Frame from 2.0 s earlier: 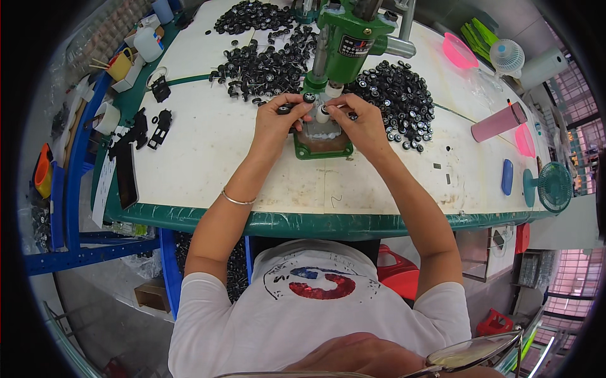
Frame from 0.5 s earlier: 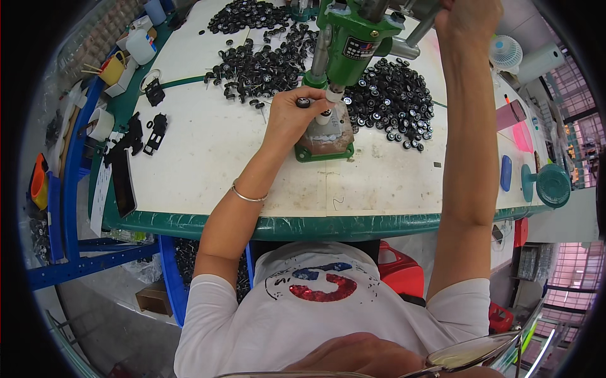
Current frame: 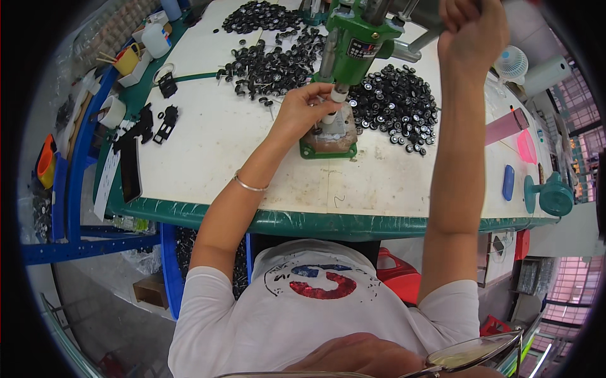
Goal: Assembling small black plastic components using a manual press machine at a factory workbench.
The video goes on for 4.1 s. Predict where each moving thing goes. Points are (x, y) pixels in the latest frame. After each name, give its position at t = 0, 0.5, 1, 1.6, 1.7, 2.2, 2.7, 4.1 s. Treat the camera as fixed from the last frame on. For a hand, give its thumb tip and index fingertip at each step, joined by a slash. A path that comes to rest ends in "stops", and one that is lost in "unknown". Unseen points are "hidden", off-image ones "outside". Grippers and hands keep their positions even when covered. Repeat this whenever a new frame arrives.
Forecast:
metal press lever: (429, 35) (414, 19) (422, 14) stops
handful of black wheels with axles: (316, 99) (255, 148) (255, 148) (235, 171) (213, 190) hidden hidden hidden
left hand: (339, 108)/(338, 91) (284, 110)/(280, 108) (294, 120)/(292, 125) (243, 129)/(247, 127) (211, 154)/(218, 150) (212, 266)/(210, 268) (237, 263)/(233, 257) (242, 296)/(235, 291)
right hand: outside/(496, 12) outside (364, 134)/(363, 129) (374, 129)/(372, 125) (377, 127)/(375, 122) (389, 122)/(386, 117) (395, 125)/(392, 122) (404, 123)/(404, 120)

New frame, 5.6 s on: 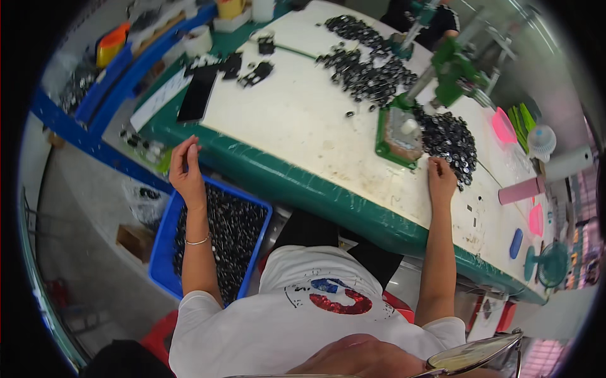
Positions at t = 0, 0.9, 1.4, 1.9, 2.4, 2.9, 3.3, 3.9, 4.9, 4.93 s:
pile of black wheels with axles: (367, 76) (354, 80) (358, 88) (358, 98) (348, 100) (344, 102) (363, 103) (359, 96) (364, 94) (364, 94)
pile of black wheels: (449, 142) (449, 142) (449, 142) (449, 142) (443, 140) (437, 138) (435, 135) (447, 143) stops
left hand: (192, 147)/(192, 138) (341, 41)/(335, 40) (360, 71)/(358, 70) (344, 87)/(347, 83) (322, 82)/(321, 78) (322, 84)/(319, 78) (354, 111)/(355, 93) (353, 140)/(361, 129) (366, 117)/(368, 113) (371, 118)/(372, 114)
right hand: (432, 162)/(431, 160) (432, 167)/(429, 166) (430, 163)/(428, 162) (423, 159)/(421, 158) (476, 158)/(479, 156) (459, 149)/(465, 150) (444, 145)/(458, 149) (434, 186)/(448, 169) (435, 186)/(441, 183) (435, 186)/(441, 182)

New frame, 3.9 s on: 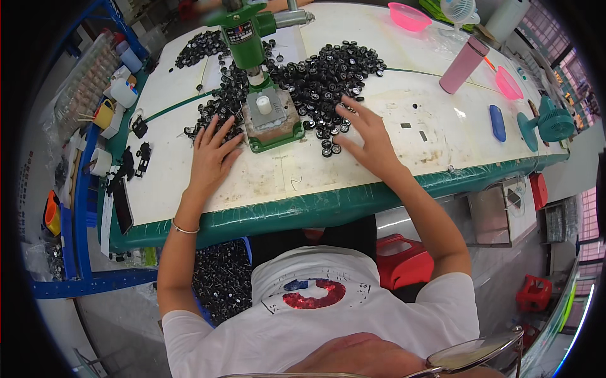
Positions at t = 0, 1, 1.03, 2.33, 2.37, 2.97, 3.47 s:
handful of black wheels with axles: hidden hidden hidden (237, 109) (241, 108) (246, 87) (251, 88)
small black wheel: hidden (343, 128) (344, 127) (366, 111) (377, 106) (375, 116) (267, 97)
left hand: (238, 151)/(239, 136) (223, 131)/(222, 126) (225, 128)/(225, 124) (235, 114)/(240, 105) (238, 115)/(242, 105) (249, 95)/(252, 92) (252, 97)/(252, 91)
right hand: (339, 136)/(343, 108) (346, 133)/(348, 126) (346, 133)/(348, 125) (375, 109)/(360, 110) (387, 104)/(370, 104) (379, 112)/(373, 119) (274, 102)/(270, 93)

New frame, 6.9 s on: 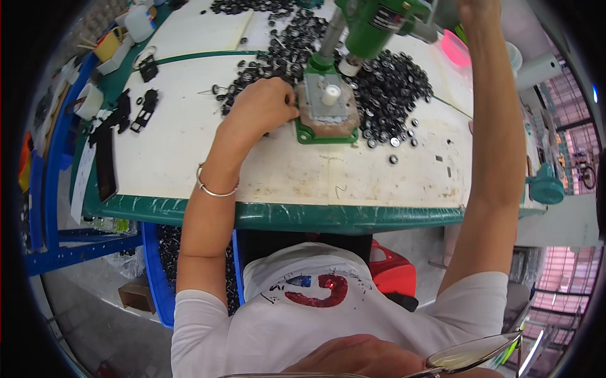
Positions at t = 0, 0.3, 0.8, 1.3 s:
handful of black wheels with axles: hidden hidden (280, 78) (300, 73)
left hand: (293, 110)/(288, 106) (283, 114)/(279, 108) (304, 85)/(302, 72) (316, 80)/(319, 60)
right hand: outside (411, 134)/(408, 125) (372, 112)/(364, 110) (331, 80)/(328, 80)

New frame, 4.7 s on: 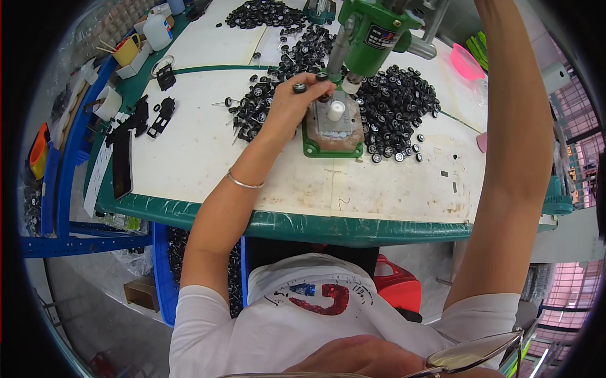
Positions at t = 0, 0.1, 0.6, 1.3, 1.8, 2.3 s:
handful of black wheels with axles: (311, 85) (291, 86) hidden hidden hidden hidden
handful of black wheels with axles: hidden hidden (293, 110) (282, 89) (296, 90) (294, 87)
left hand: (327, 85)/(327, 88) (312, 79)/(311, 86) (291, 118)/(291, 106) (308, 88)/(305, 86) (317, 96)/(324, 91) (317, 88)/(320, 85)

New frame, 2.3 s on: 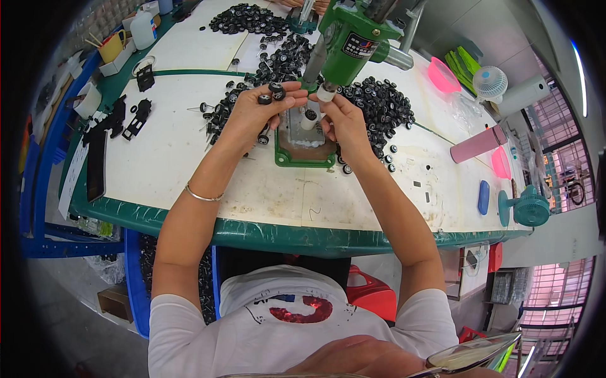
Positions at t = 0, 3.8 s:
handful of black wheels with axles: (272, 94) (263, 85)
left hand: (294, 96)/(297, 93) (286, 86)/(293, 86)

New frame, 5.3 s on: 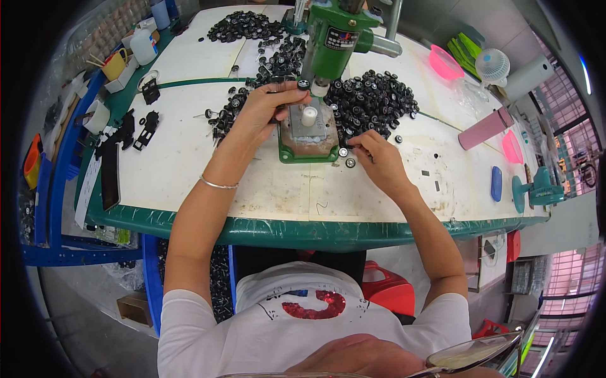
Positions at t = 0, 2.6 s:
handful of black wheels with axles: (301, 85) (298, 100)
left hand: (302, 95)/(300, 89) (317, 106)/(314, 99)

